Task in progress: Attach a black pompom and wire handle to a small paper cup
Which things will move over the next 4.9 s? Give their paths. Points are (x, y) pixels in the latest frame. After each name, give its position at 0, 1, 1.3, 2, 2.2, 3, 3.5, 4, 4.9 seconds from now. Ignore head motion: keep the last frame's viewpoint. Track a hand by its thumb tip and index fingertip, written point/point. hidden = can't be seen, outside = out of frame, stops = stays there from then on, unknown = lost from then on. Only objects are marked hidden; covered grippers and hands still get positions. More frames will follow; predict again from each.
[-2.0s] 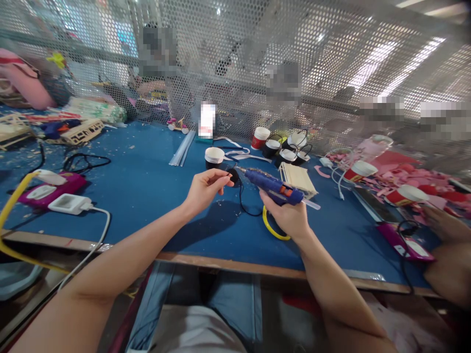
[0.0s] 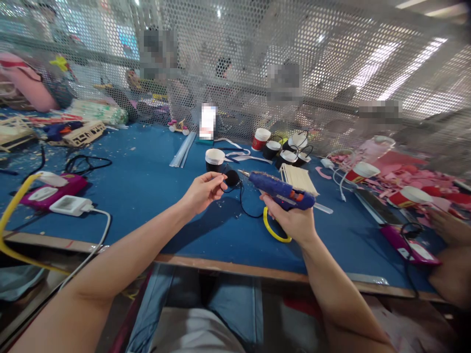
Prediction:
blue hot glue gun: (280, 189) (274, 192) (278, 191) (277, 192) (274, 193) (273, 194) (271, 194) (274, 189) (308, 174)
right hand: (263, 198)/(265, 197) (261, 200)/(268, 201) (263, 198)/(268, 198) (263, 200)/(266, 199) (262, 201)/(267, 201) (261, 201)/(267, 202) (260, 201)/(265, 201) (262, 198)/(268, 199) (298, 162)/(305, 174)

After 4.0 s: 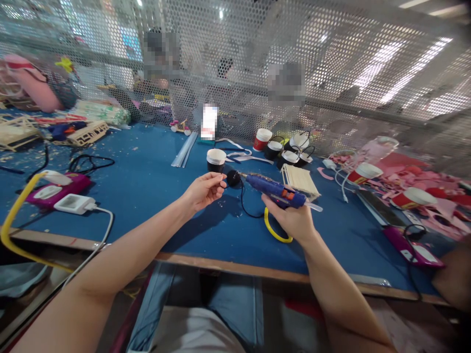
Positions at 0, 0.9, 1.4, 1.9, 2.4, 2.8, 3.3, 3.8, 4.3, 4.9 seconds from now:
blue hot glue gun: (275, 189) (309, 174) (301, 173) (302, 174) (303, 175) (303, 175) (303, 175) (303, 175) (303, 175) hidden
short black wire: (227, 177) (230, 171) (236, 172) (238, 176) (216, 175) (217, 176) (216, 176) (214, 177) (220, 180) (219, 187)
left hand: (223, 177)/(224, 177) (226, 173)/(228, 170) (234, 175)/(238, 174) (233, 174)/(243, 175) (228, 162)/(233, 161) (232, 162)/(233, 162) (232, 163)/(233, 164) (230, 165)/(232, 166) (235, 167)/(236, 170) (233, 177)/(236, 179)
right hand: (263, 198)/(268, 199) (300, 163)/(307, 174) (296, 173)/(307, 179) (250, 171)/(250, 171) (256, 205)/(253, 206) (261, 190)/(258, 189) (255, 192)/(257, 199) (239, 223)/(239, 233) (233, 211)/(232, 202) (255, 163)/(255, 169)

